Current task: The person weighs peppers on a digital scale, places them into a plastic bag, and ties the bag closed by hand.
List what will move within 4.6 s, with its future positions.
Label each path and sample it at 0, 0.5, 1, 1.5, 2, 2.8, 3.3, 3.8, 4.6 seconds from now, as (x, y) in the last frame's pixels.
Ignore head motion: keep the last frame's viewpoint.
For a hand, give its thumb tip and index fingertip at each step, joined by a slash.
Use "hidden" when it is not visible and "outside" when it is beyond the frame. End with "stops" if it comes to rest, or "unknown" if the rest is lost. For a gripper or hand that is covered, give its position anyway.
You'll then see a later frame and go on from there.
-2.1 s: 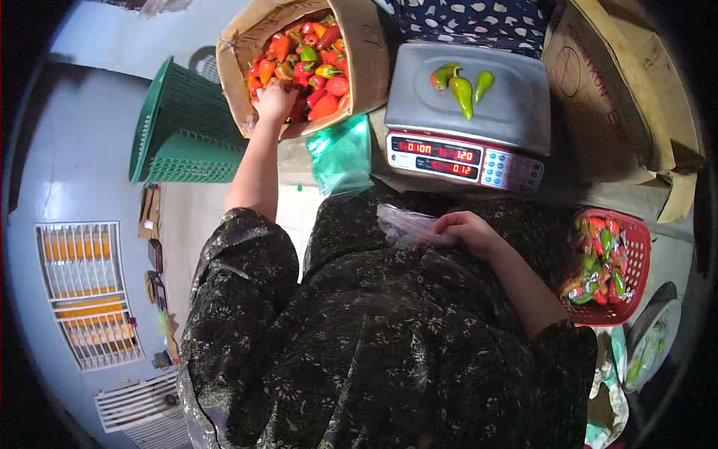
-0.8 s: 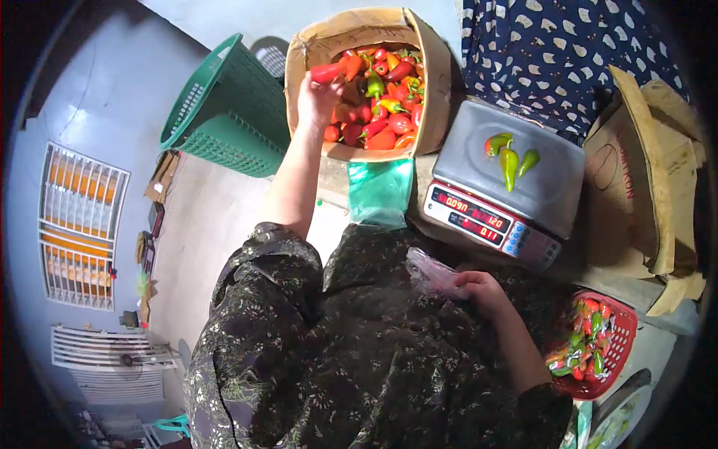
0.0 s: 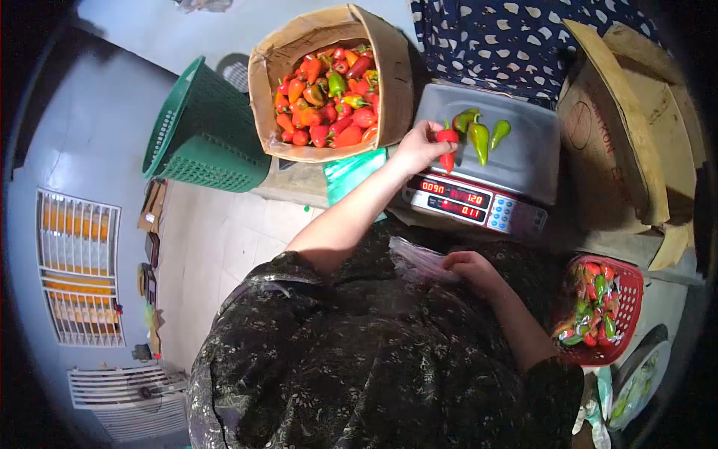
clear plastic bag: (421, 260) (421, 259) (419, 260) (423, 261) (424, 260) (429, 265) (430, 256) (436, 252) (441, 248)
orange-red pepper: (348, 136) (348, 136) (348, 136) (342, 133) (337, 130) (520, 160) stops
left hand: (451, 145)/(440, 132) (448, 142)/(439, 130) (428, 138)/(430, 117) (373, 138)/(359, 108) (328, 109)/(333, 108) (523, 175)/(520, 150) (493, 212)/(494, 202) (411, 261)/(429, 236) (452, 158)/(456, 141)
right hand: (452, 273)/(441, 269) (452, 273)/(440, 268) (450, 273)/(440, 270) (446, 274)/(439, 270) (447, 272)/(440, 268) (447, 274)/(439, 269) (452, 265)/(444, 261) (455, 262)/(449, 258) (467, 252)/(459, 245)

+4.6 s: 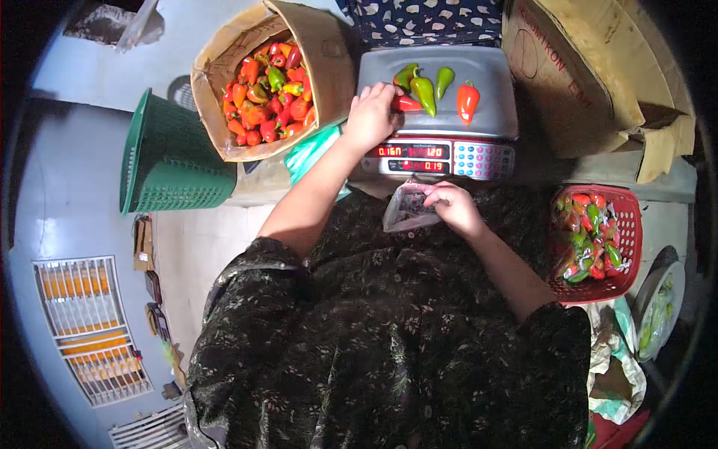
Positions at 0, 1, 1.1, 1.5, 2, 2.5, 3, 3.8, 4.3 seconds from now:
clear plastic bag: (409, 208) (419, 181) (417, 178) (425, 170) (434, 182) (439, 172) (435, 189) (434, 172) (455, 183)
long red pepper: (406, 103) (425, 144) (429, 149) (431, 166) (449, 184) (458, 179) (451, 182) (438, 187) (458, 191)
long green pepper: (424, 93) (424, 93) (424, 93) (424, 93) (426, 96) (410, 150) (466, 191) (463, 186) (482, 185)
left hand: (396, 116)/(396, 98) (410, 140)/(428, 142) (424, 153)/(437, 151) (439, 195)/(440, 182) (414, 94)/(426, 74) (397, 158)/(390, 137) (427, 203)/(434, 198) (434, 111)/(440, 109) (442, 100)/(447, 86)
right hand: (438, 207)/(427, 201) (428, 221)/(409, 194) (428, 222)/(409, 194) (444, 205)/(435, 168) (467, 196)/(447, 164) (467, 190)/(456, 149) (415, 228)/(394, 195) (474, 194)/(459, 160) (500, 197)/(478, 162)

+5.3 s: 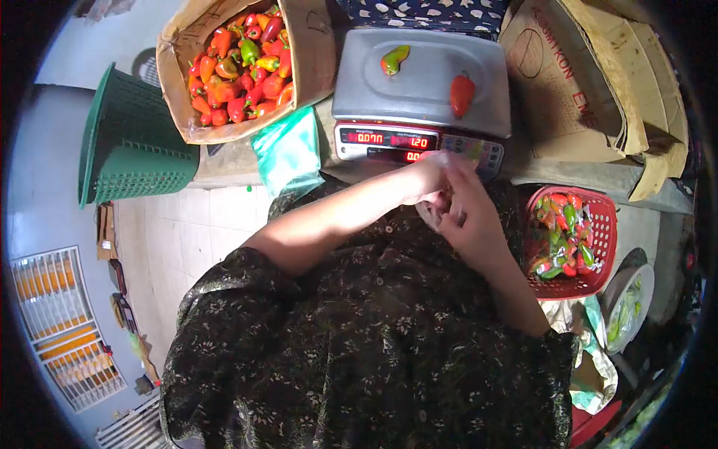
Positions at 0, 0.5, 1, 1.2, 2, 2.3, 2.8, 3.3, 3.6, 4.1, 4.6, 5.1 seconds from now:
clear plastic bag: (451, 180) (458, 88) (464, 69) (470, 64) (501, 67) (524, 64) (560, 68) (354, 298) (300, 364) (253, 409) outside (250, 413)
long red pepper: hidden hidden (457, 91) (462, 92) (486, 96) (492, 92) (528, 131) (290, 354) (256, 398) outside outside outside
orange-red pepper: (462, 94) hidden hidden hidden hidden hidden outside (387, 169) (308, 156) (296, 122) (217, 194) (268, 243)
long green pepper: hidden hidden (484, 101) (486, 101) hidden hidden hidden (362, 402) outside outside hidden outside
small green pepper: (473, 152) (477, 122) (481, 80) (484, 82) hidden hidden hidden hidden hidden hidden hidden hidden
green pepper with red patch: (394, 59) (394, 59) (396, 67) (389, 22) hidden hidden hidden hidden hidden hidden hidden hidden
left hand: (468, 179)/(472, 178) (460, 108)/(465, 103) (404, 79)/(400, 60) (388, 30)/(372, 23) outside (489, 109)/(505, 89) outside (330, 238)/(379, 198) (205, 297)/(214, 243) (147, 245)/(175, 180) (155, 374)/(108, 288) (234, 352)/(201, 273)
right hand: (452, 210)/(450, 162) (459, 95)/(446, 48) (478, 46)/(460, 30) (489, 51)/(475, 19) (556, 47)/(539, 11) (609, 61)/(583, 7) (617, 71)/outside (441, 334)/(338, 27) outside/(65, 88) unknown

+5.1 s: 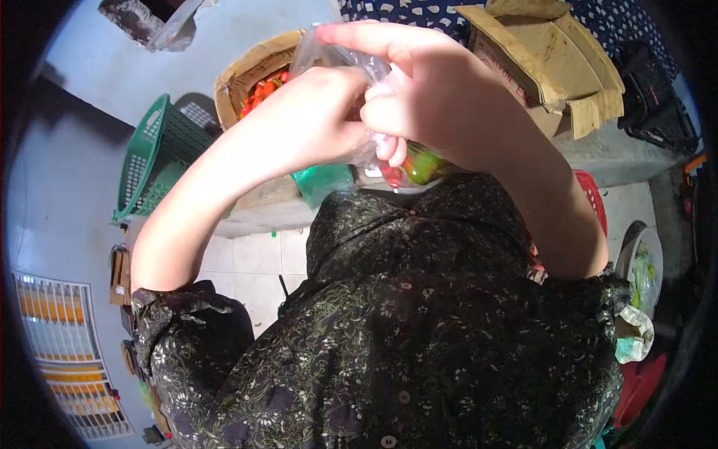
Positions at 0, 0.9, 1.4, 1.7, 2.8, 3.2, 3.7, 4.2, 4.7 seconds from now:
clear plastic bag: (387, 140) (371, 196) (375, 210) (380, 173) (363, 156) (339, 152) (371, 189) (426, 246) (409, 225)
long red pepper: (390, 173) (379, 243) (382, 252) (385, 211) (377, 213) (374, 214) (369, 245) (366, 261) (370, 251)
orange-red pepper: (355, 163) (358, 221) (359, 239) (368, 232) (404, 202) (401, 222) (398, 245) (395, 264) (399, 255)
left hand: (375, 134)/(360, 114) (392, 207)/(410, 187) (402, 244)/(408, 222) (391, 205)/(387, 181) (405, 176)/(395, 180) (163, 241)/(135, 163) (400, 226)/(415, 213) (452, 220)/(461, 210) (370, 230)/(408, 223)
right hand: (375, 107)/(332, 51) (363, 134)/(328, 111) (365, 157)/(333, 133) (380, 134)/(344, 80) (375, 139)/(326, 99) (407, 151)/(346, 90) (413, 192)/(393, 146) (375, 246)/(366, 240) (399, 218)/(400, 218)

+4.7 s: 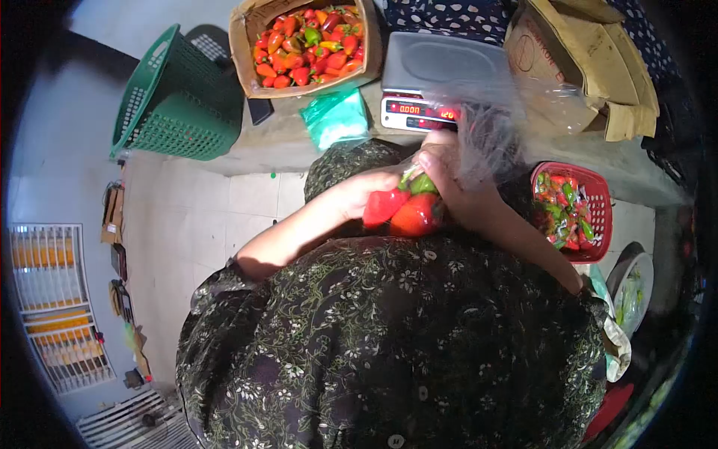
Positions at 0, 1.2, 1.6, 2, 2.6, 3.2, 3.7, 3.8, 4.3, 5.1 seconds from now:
clear plastic bag: (432, 185) (442, 192) (500, 228) (470, 165) (513, 217) (502, 176) (522, 170) (539, 199) (511, 227) (473, 114)
long red pepper: (383, 207) hidden hidden hidden hidden hidden hidden hidden hidden (453, 59)
left hand: (388, 182)/(429, 183) (503, 121)/(497, 110) (448, 245)/(483, 216) (472, 224)/(488, 201) (532, 203)/(536, 173) (470, 231)/(481, 201) (482, 205)/(488, 195) (491, 209)/(496, 197) (523, 187)/(530, 167) (476, 116)/(446, 50)
right hand: (422, 175)/(422, 175) (434, 179)/(436, 161) (431, 221)/(410, 179) (444, 184)/(429, 151) (465, 214)/(447, 188) (457, 177)/(440, 132) (465, 210)/(450, 164) (472, 227)/(453, 189) (469, 209)/(469, 193) (487, 89)/(486, 81)

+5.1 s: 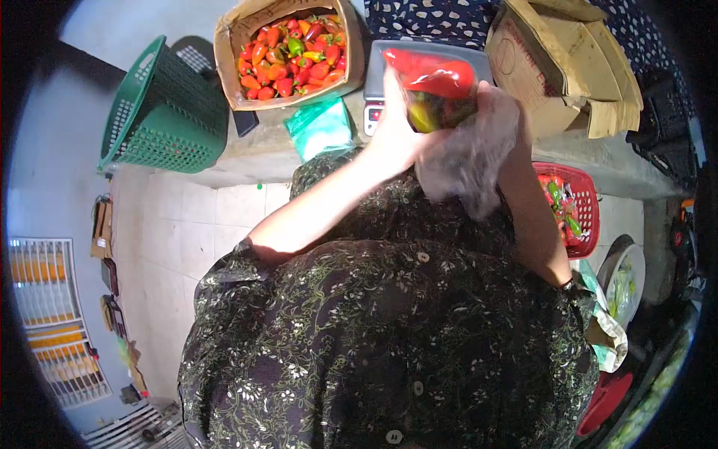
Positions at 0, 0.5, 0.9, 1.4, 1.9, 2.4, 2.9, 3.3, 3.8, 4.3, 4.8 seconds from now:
clear plastic bag: (449, 123) (455, 184) (463, 178) (445, 179) (461, 229) (416, 194) (433, 234) (432, 233) (381, 152) (396, 174) (284, 95)
long red pepper: (429, 71) (412, 185) hidden hidden hidden hidden hidden hidden hidden (353, 188) (258, 71)
orange-red pepper: hidden (451, 176) (429, 136) hidden hidden hidden hidden hidden hidden hidden (296, 118)
left hand: (451, 126)/(421, 63) (413, 133)/(444, 145) (403, 155)/(401, 115) (425, 187)/(439, 145) (449, 200)/(458, 168) (234, 70)/(248, 54) (368, 220)/(377, 209) (380, 211)/(378, 205) (376, 128)/(392, 147) (349, 123)/(353, 110) (371, 139)/(379, 148)
right hand: (463, 98)/(462, 90) (466, 114)/(459, 138) (462, 117)/(460, 134) (447, 130)/(443, 127) (413, 211)/(410, 218) (424, 201)/(421, 211) (402, 219)/(411, 238) (402, 217)/(389, 213) (386, 95)/(391, 99) (361, 111)/(354, 102) (358, 81)/(343, 97)

